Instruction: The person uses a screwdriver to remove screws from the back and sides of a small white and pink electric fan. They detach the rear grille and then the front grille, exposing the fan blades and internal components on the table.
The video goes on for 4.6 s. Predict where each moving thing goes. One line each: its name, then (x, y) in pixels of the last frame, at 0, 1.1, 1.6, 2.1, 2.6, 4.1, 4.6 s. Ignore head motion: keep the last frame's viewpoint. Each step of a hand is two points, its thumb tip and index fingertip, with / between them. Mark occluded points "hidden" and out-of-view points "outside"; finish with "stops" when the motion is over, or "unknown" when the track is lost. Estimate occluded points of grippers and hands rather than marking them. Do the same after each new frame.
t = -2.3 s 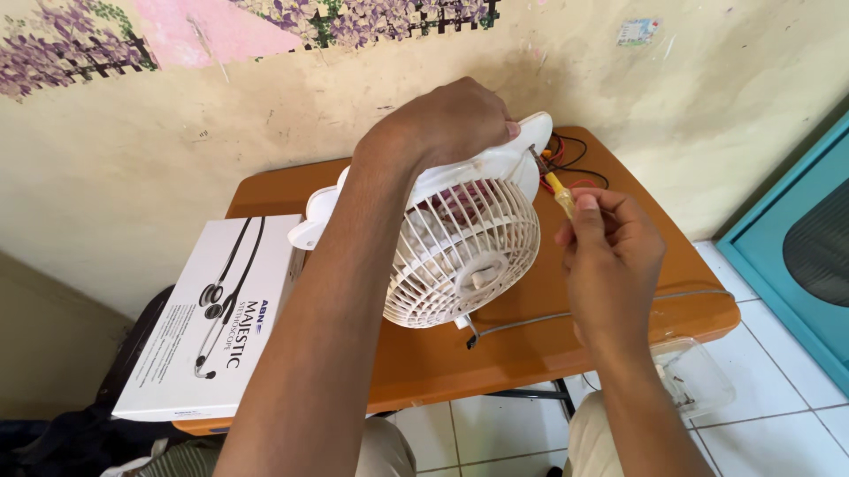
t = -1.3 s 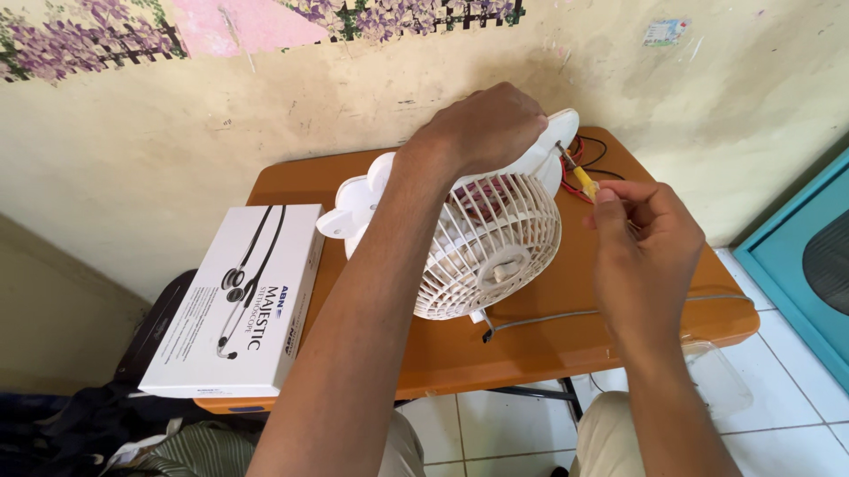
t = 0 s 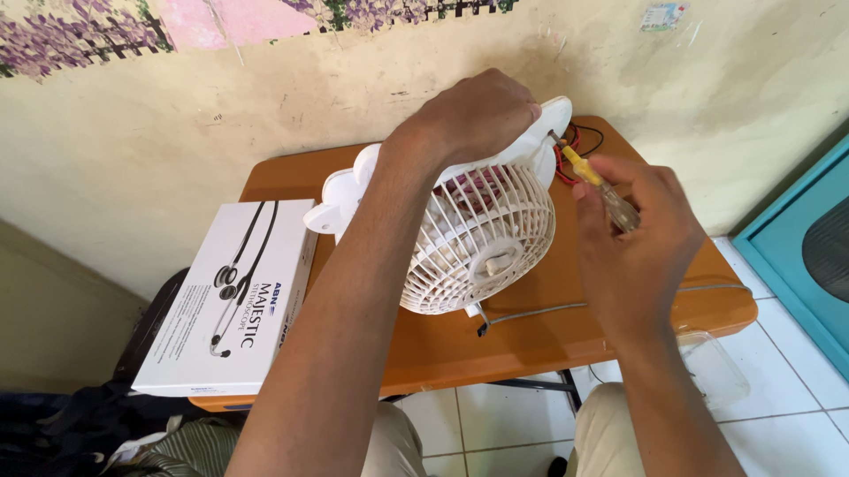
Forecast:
white and pink electric fan: (462, 221) (470, 231) (474, 229) (433, 215) (523, 258) (495, 264) (471, 229)
yellow screwdriver with clear handle: (593, 179) (589, 205) (598, 209) (631, 213) (763, 348) (614, 314) (567, 233)
left hand: (529, 107)/(509, 136) (558, 147)/(521, 138) (560, 144)/(528, 137) (590, 151)/(556, 151) (670, 290)/(666, 271) (539, 205)/(507, 178) (527, 143)/(496, 132)
right hand: (589, 184)/(598, 167) (577, 213)/(584, 183) (591, 214)/(600, 190) (622, 209)/(631, 192) (764, 348)/(766, 334) (619, 325)/(611, 300) (573, 242)/(568, 221)

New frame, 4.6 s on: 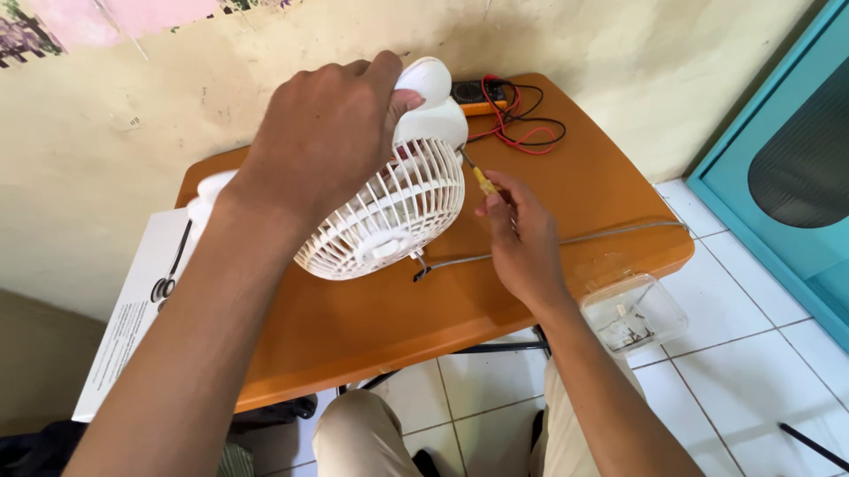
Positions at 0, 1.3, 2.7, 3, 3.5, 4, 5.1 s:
white and pink electric fan: (371, 196) (416, 168) hidden (369, 166) (366, 178) stops
yellow screwdriver with clear handle: (488, 188) (506, 194) (673, 364) (582, 357) (414, 314) (403, 296) (386, 290)
left hand: (411, 97)/(379, 90) (487, 59)/(457, 57) unknown
right hand: (494, 196)/(490, 175) (500, 203)/(509, 178) (660, 377)/(676, 357) (580, 372)/(587, 347) (422, 324)/(418, 306) (409, 303)/(404, 287) (385, 292)/(388, 277)

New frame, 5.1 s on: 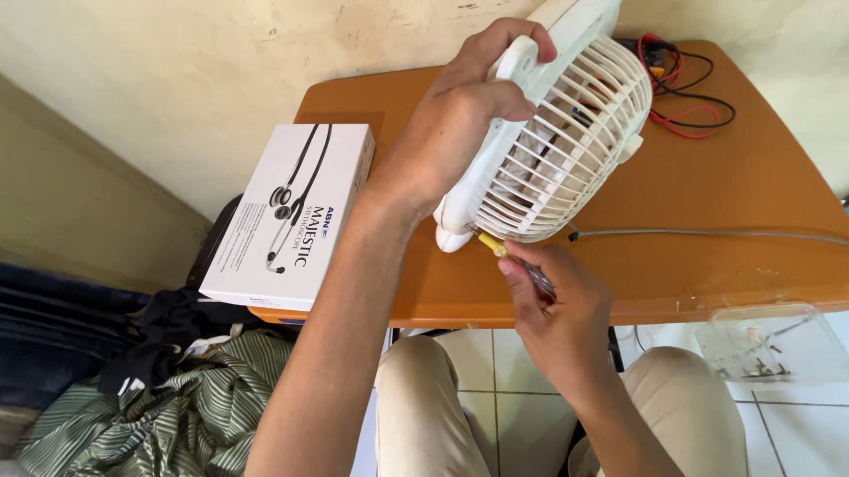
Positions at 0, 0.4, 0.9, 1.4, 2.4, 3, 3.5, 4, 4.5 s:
left hand: (522, 106)/(546, 55) (529, 111)/(550, 60) (523, 129)/(551, 68) (522, 125)/(551, 66) (518, 124)/(549, 65) (425, 116)/(472, 72) (449, 232)/(434, 181) (445, 226)/(439, 184) (445, 225)/(438, 185)

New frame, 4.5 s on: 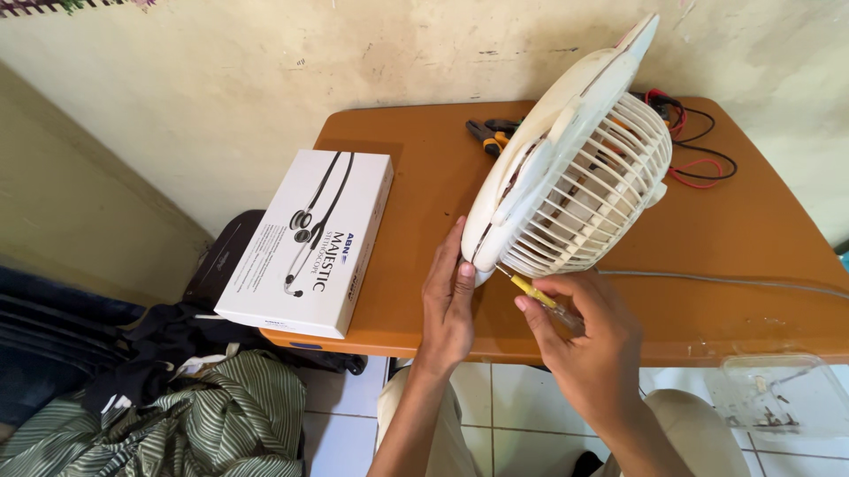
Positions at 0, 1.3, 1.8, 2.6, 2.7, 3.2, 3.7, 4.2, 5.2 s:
white and pink electric fan: (568, 170) (567, 171) (553, 173) (558, 171) (555, 169) (521, 175) (524, 186) (548, 191) (529, 187)
yellow screwdriver with clear handle: (536, 294) (544, 306) (700, 376) (810, 447) (757, 436) (591, 384) (564, 362) (532, 340) (516, 329)
left hand: (468, 260)/(461, 220) (464, 260)/(461, 223) (463, 259)/(455, 225) (532, 294)/(459, 216) (548, 293)/(458, 213) (485, 264)/(472, 239) (454, 236)/(471, 234) (463, 250)/(476, 250) (457, 245)/(465, 234)
right hand: (523, 298)/(539, 286) (536, 312)/(552, 304) (689, 380)/(712, 378) (814, 459)/(822, 449) (765, 453)/(770, 440) (597, 409)/(595, 383) (557, 370)/(567, 348) (528, 352)/(542, 333) (521, 365)/(517, 327)

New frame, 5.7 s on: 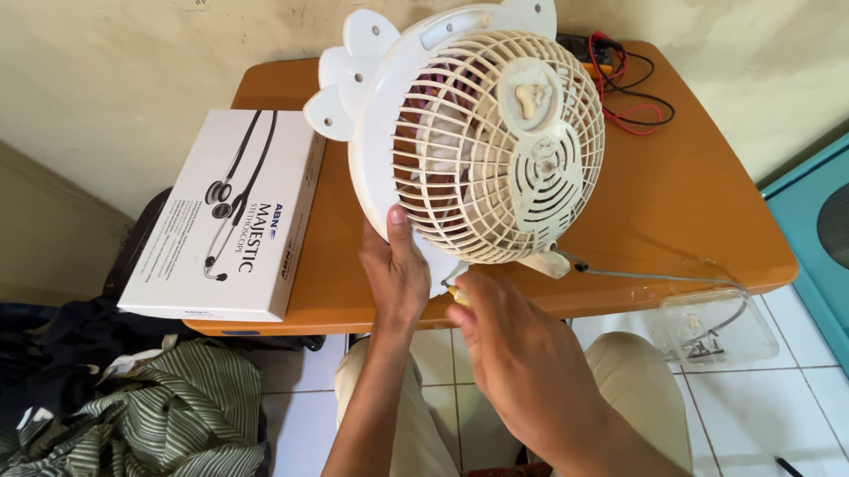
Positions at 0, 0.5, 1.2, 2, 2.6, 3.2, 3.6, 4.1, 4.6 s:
yellow screwdriver with clear handle: (460, 295) (455, 289) (464, 295) (464, 305) (453, 290) (474, 290) (490, 303) (526, 308) (801, 383)
right hand: (461, 323)/(462, 294) (472, 325)/(456, 299) (465, 327)/(478, 309) (445, 324)/(475, 306) (458, 325)/(465, 289) (478, 310)/(476, 282) (496, 317)/(499, 291) (530, 319)/(546, 294) (786, 390)/(815, 387)

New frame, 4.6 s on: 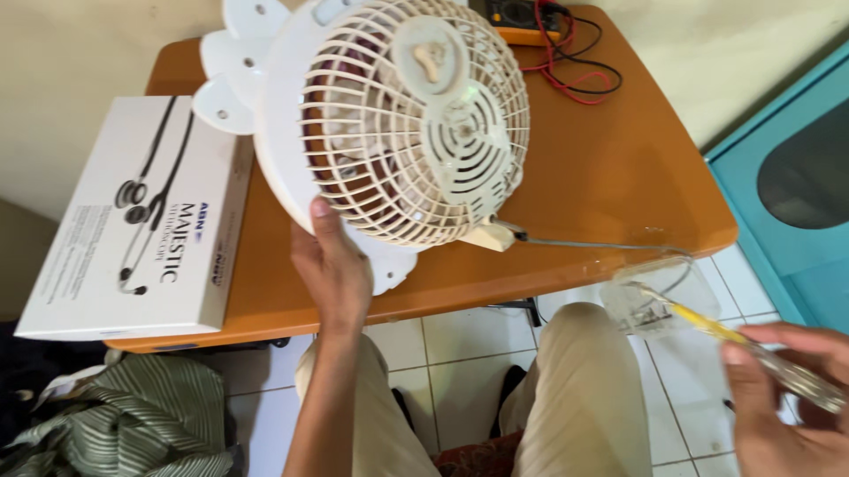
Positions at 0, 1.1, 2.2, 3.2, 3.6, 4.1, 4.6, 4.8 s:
white and pink electric fan: (387, 117) (389, 122) (391, 126) (392, 127) (389, 122) (430, 136) (452, 160) (435, 173)
yellow screwdriver with clear handle: (736, 341) (582, 225) (540, 208) hidden hidden hidden hidden hidden
left hand: (318, 205)/(331, 188) (302, 209)/(320, 194) (310, 219)/(326, 191) (318, 221)/(335, 195) (318, 227)/(333, 195) (336, 239)/(332, 193) (344, 262)/(320, 195) (338, 271)/(199, 146)
right hand: (723, 348)/(749, 343) (596, 233)/(598, 223) (550, 208)/(562, 224) (552, 226)/(538, 203) (532, 204)/(534, 210) (527, 195)/(527, 207) (520, 214)/(517, 193) (521, 210)/(515, 198)

